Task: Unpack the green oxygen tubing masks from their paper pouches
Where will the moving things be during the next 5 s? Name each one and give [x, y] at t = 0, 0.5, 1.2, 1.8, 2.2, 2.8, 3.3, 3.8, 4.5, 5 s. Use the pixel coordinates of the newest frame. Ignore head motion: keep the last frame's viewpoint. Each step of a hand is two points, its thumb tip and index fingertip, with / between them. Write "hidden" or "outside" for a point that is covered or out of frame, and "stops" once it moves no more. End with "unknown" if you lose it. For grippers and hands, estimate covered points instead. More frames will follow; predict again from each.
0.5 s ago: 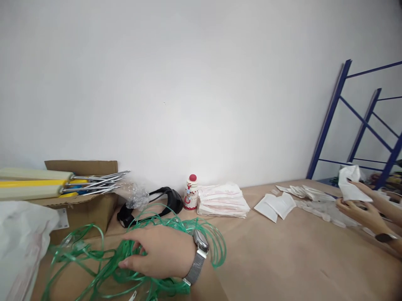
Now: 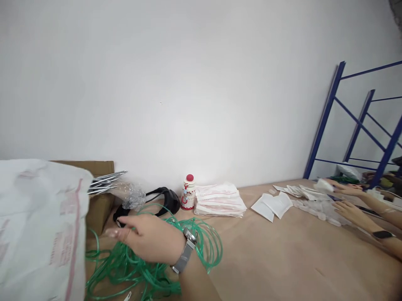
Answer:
white paper pouch with clear film: hidden [108, 218] [99, 211] [114, 232] [115, 205] [106, 218] [108, 215] [102, 226] [127, 206] hidden
green oxygen mask with coiled tubing: hidden hidden hidden [114, 197] [116, 195] [106, 216] [107, 216] [100, 239] [124, 228] hidden
right hand: [106, 238]/[114, 225] [138, 189]/[131, 190] [109, 214]/[115, 196] [138, 194]/[131, 197] [124, 202]/[126, 191] [142, 188]/[139, 182] [136, 189]/[128, 194] [141, 184]/[134, 184] [147, 184]/[139, 190] unknown

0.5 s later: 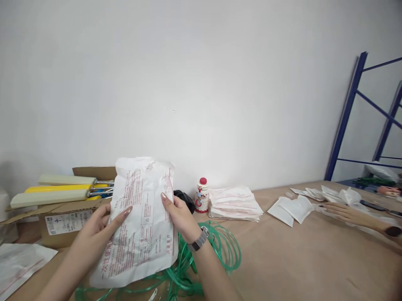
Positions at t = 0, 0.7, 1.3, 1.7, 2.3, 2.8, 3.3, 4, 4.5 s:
white paper pouch with clear film: [139, 219] [132, 213] [147, 232] [144, 207] [137, 219] [139, 217] [136, 226] [154, 209] hidden
green oxygen mask with coiled tubing: hidden hidden [144, 201] [144, 199] [137, 217] [138, 218] [136, 237] [154, 228] hidden
left hand: [132, 209]/[129, 206] [137, 217]/[129, 197] [133, 210]/[136, 192] unknown
right hand: [163, 193]/[155, 194] [141, 216]/[143, 199] [165, 198]/[157, 200] [153, 205]/[152, 195] [166, 192]/[161, 187] [162, 194]/[153, 197] [167, 189]/[160, 189] [171, 189]/[163, 194] unknown

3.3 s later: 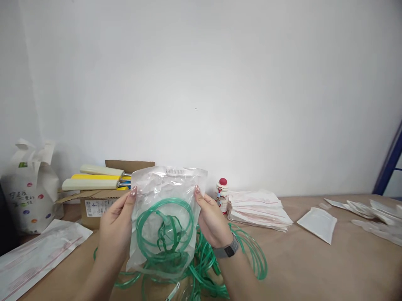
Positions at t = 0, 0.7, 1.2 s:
white paper pouch with clear film: [166, 221] [182, 206] hidden
green oxygen mask with coiled tubing: [166, 232] [182, 225] hidden
left hand: [138, 191]/[139, 188] [176, 208]/[169, 190] [149, 193]/[150, 185]

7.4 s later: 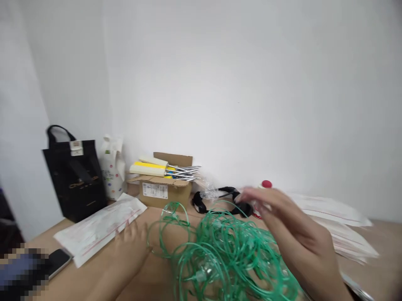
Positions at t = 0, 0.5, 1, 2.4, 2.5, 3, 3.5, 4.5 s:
white paper pouch with clear film: [100, 227] [103, 219] [121, 215] [221, 218] [230, 194] [218, 195] [213, 205] [240, 182]
green oxygen mask with coiled tubing: hidden hidden [120, 220] [217, 207] [226, 188] hidden hidden [223, 242]
left hand: [145, 241]/[147, 223] [114, 229]/[114, 217] [89, 237]/[99, 216] [184, 184]/[180, 168] [190, 191]/[186, 171] [209, 196]/[200, 181] [210, 193]/[197, 180] [190, 184]/[185, 175]

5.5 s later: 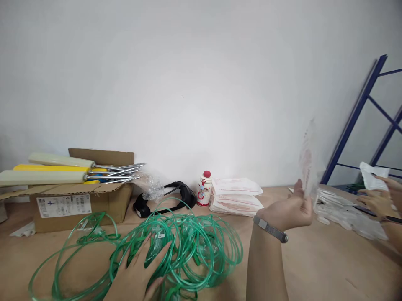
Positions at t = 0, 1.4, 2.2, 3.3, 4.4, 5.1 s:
white paper pouch with clear film: [309, 163] [234, 183] stops
green oxygen mask with coiled tubing: [157, 249] [157, 249] [141, 267] [146, 245] [148, 243] [144, 245]
pile of green tubing and masks: [192, 251] [192, 251] [192, 267] [187, 253] [187, 246] [192, 236]
left hand: [156, 271]/[168, 246] [156, 270]/[169, 245] outside outside/[137, 263] [129, 285]/[143, 252] outside/[101, 273]
right hand: [301, 189]/[301, 182] [243, 186]/[243, 181] outside/[151, 252] outside/[139, 279] [186, 254]/[174, 233] [212, 242]/[197, 235]

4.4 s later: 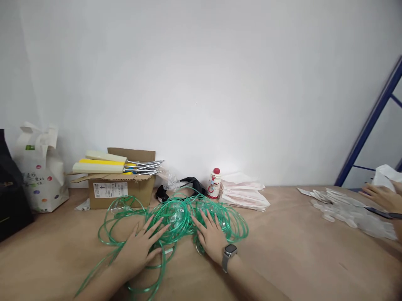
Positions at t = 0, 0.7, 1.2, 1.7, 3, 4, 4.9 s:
green oxygen mask with coiled tubing: [148, 251] [135, 248] [145, 245] [152, 246] [183, 187] [197, 200] [190, 202]
pile of green tubing and masks: [204, 217] [208, 212] [216, 208] stops
left hand: [161, 245]/[170, 224] [135, 246]/[147, 231] [142, 266]/[157, 244] [151, 246]/[155, 219] [170, 188]/[172, 178] [189, 204]/[186, 216] [184, 210]/[181, 219]
right hand: [201, 230]/[191, 215] [221, 223]/[209, 218] [164, 251]/[162, 248] [164, 251]/[166, 250] [201, 179]/[203, 181] [198, 181]/[201, 191] [192, 188]/[195, 197]

